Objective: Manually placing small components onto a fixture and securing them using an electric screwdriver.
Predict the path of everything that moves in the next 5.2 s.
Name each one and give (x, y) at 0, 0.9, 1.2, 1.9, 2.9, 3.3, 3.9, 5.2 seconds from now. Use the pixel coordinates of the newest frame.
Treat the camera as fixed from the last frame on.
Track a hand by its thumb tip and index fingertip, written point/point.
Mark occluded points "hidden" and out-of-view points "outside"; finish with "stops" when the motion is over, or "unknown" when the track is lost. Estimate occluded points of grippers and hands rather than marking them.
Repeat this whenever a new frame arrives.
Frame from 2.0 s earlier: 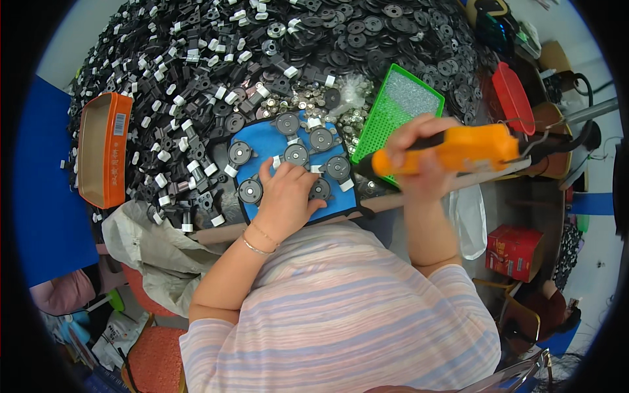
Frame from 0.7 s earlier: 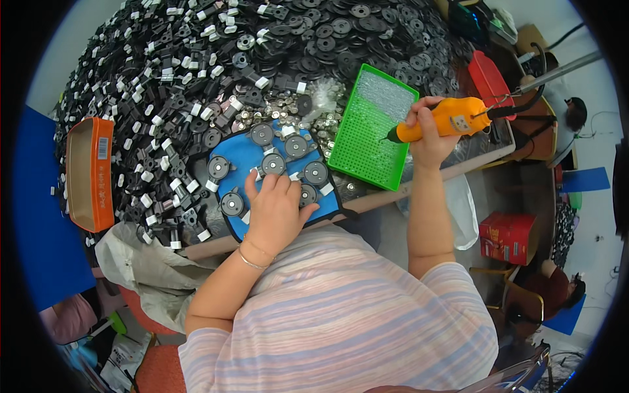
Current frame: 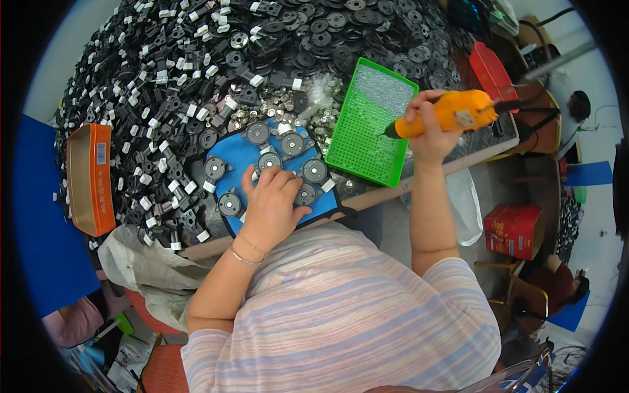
orange electric screwdriver: (444, 115) (379, 179) (372, 185) (455, 143) (446, 139) (453, 165) (387, 190) (408, 197)
left hand: (305, 212)/(301, 183) (310, 210)/(306, 184) (308, 209)/(304, 182) (318, 207)/(302, 192) (315, 212)/(305, 184) (313, 210)/(307, 187) (314, 208)/(309, 191) (312, 204)/(307, 202)
right hand: (422, 105)/(431, 95) (324, 208)/(330, 171) (310, 215)/(314, 190) (428, 132)/(442, 118) (418, 131)/(429, 117) (438, 168)/(438, 137) (336, 215)/(343, 180) (374, 218)/(378, 172)

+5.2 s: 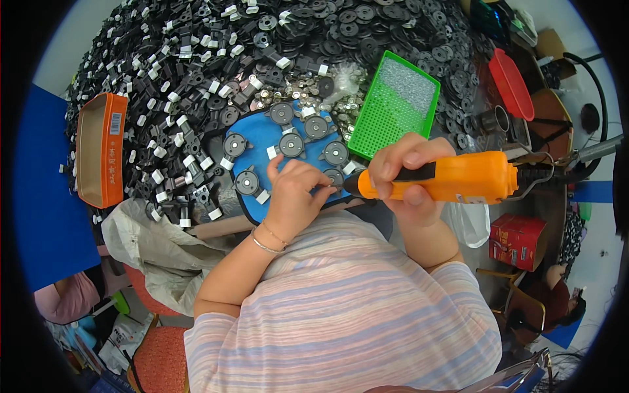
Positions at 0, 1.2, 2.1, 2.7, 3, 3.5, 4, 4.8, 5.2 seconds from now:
orange electric screwdriver: (437, 180) (416, 180) (487, 150) (474, 158) (473, 156) (430, 169) (348, 171) (474, 133) (472, 138)
left hand: (330, 190)/(325, 187) (334, 194)/(327, 176) (333, 195)/(325, 175) (334, 193)/(324, 166) (325, 201)/(314, 165) (297, 206)/(290, 174) (297, 202)/(290, 175) (304, 190)/(281, 181) (307, 196)/(294, 168)
right hand: (404, 198)/(409, 154) (361, 198)/(371, 164) (474, 167)/(470, 133) (448, 152)/(461, 135) (447, 150)/(460, 137) (408, 191)/(402, 148) (286, 211)/(289, 189) (444, 120)/(458, 105) (447, 124)/(462, 115)

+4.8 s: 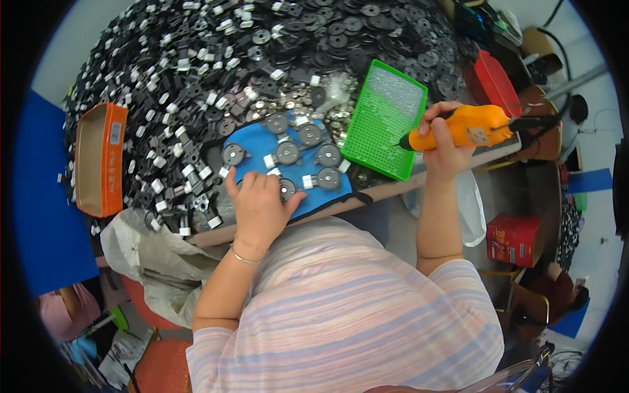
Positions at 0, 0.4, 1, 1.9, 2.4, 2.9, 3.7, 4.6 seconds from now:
orange electric screwdriver: (460, 130) (460, 137) (467, 137) (346, 171) (389, 171) (454, 151) (469, 152) (421, 147)
left hand: (301, 196)/(278, 188) (304, 202)/(290, 175) (303, 205)/(292, 177) (304, 202)/(294, 179) (305, 204)/(295, 177) (119, 238)/(180, 115) outside (257, 205)/(234, 183)
right hand: (431, 120)/(443, 105) (435, 125)/(449, 115) (449, 125)/(459, 116) (288, 200)/(292, 173) (371, 220)/(345, 180) (473, 160)/(460, 125) (451, 147)/(461, 130) (418, 153)/(413, 123)

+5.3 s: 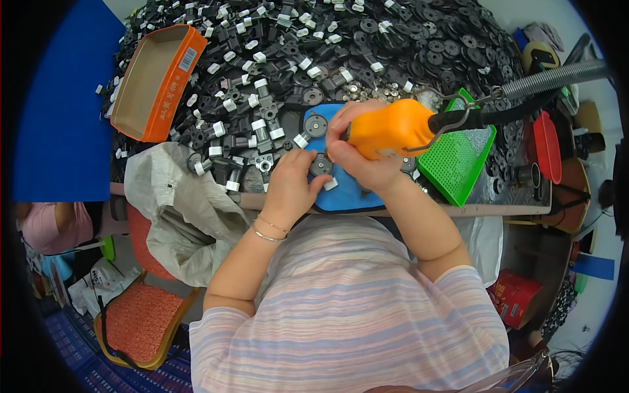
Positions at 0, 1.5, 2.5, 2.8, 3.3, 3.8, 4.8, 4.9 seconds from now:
orange electric screwdriver: (383, 131) (515, 173) (419, 162) (413, 162) (503, 155) (514, 157) (518, 163) (489, 157)
round dark plastic assembly with white tip: (320, 165) (333, 170) (339, 170) stops
left hand: (327, 179)/(316, 156) (330, 184)/(326, 156) (342, 185)/(336, 158) (341, 183)/(337, 158) (339, 183)/(332, 157) (337, 183)/(330, 157) (340, 185)/(332, 159) (342, 185)/(335, 159)
right hand: (324, 150)/(338, 122) (501, 155)/(512, 153) (360, 171)/(375, 145) (348, 176)/(361, 154) (481, 154)/(483, 131) (500, 137)/(509, 136) (510, 142)/(518, 139) (468, 146)/(477, 131)

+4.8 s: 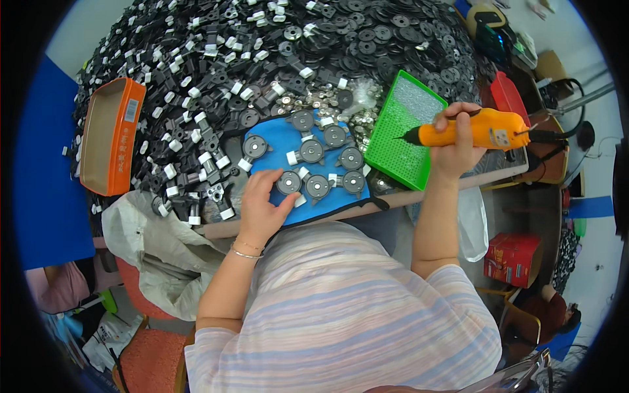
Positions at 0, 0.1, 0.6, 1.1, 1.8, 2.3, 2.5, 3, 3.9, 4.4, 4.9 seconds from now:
orange electric screwdriver: (470, 131) (426, 135) (332, 143) (320, 141) (471, 126) (471, 125) (470, 125) (476, 127) (294, 113) (451, 102) (470, 125)
round dark plastic assembly with white tip: (255, 147) (255, 147) (255, 147) (255, 147) (248, 149) (263, 168) (260, 169) (266, 169) (272, 170) (269, 169) (270, 166)
left hand: (294, 197)/(280, 174) (296, 196)/(282, 173) (299, 196)/(286, 172) (298, 196)/(285, 174) (247, 165)/(238, 138) (257, 184)/(252, 156) (256, 186)/(251, 158) (259, 187)/(250, 156) (278, 182)/(268, 159) (273, 181)/(264, 157) (375, 360)/(419, 335)
right hand: (455, 111)/(465, 105) (399, 130)/(406, 111) (279, 165)/(287, 137) (277, 177)/(278, 143) (450, 108)/(464, 107) (450, 108)/(460, 106) (449, 110)/(460, 107) (456, 110)/(467, 104) (250, 144)/(255, 117) (426, 92)/(434, 75) (454, 108)/(465, 105)

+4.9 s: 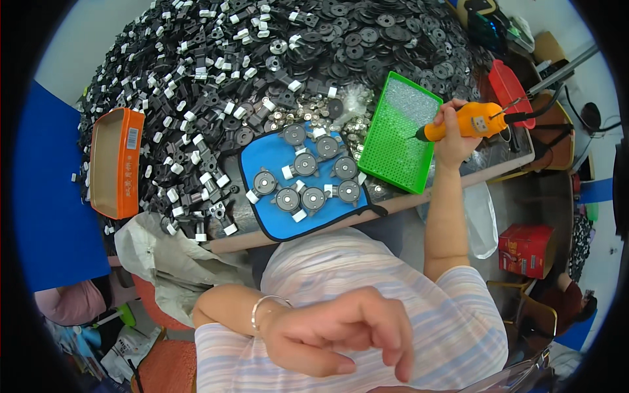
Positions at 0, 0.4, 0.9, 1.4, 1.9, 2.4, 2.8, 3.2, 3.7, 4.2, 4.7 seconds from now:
orange electric screwdriver: (464, 123) (463, 123) (480, 132) (333, 143) (294, 145) (309, 144) (317, 146) (315, 149) (312, 153) (309, 152) (295, 142)
left hand: (354, 369)/(390, 349) (338, 369)/(374, 350) (335, 392)/(374, 373) (267, 211)/(247, 181) (275, 194)/(265, 171) (276, 189)/(270, 182) (278, 188)/(272, 180) (276, 186)/(270, 182) (275, 187)/(269, 185) (278, 187)/(270, 181) (277, 194)/(266, 171)
right hand: (445, 107)/(457, 102) (445, 110)/(455, 101) (468, 115)/(474, 107) (281, 167)/(288, 136) (251, 171)/(250, 149) (255, 173)/(259, 142) (261, 178)/(262, 147) unknown

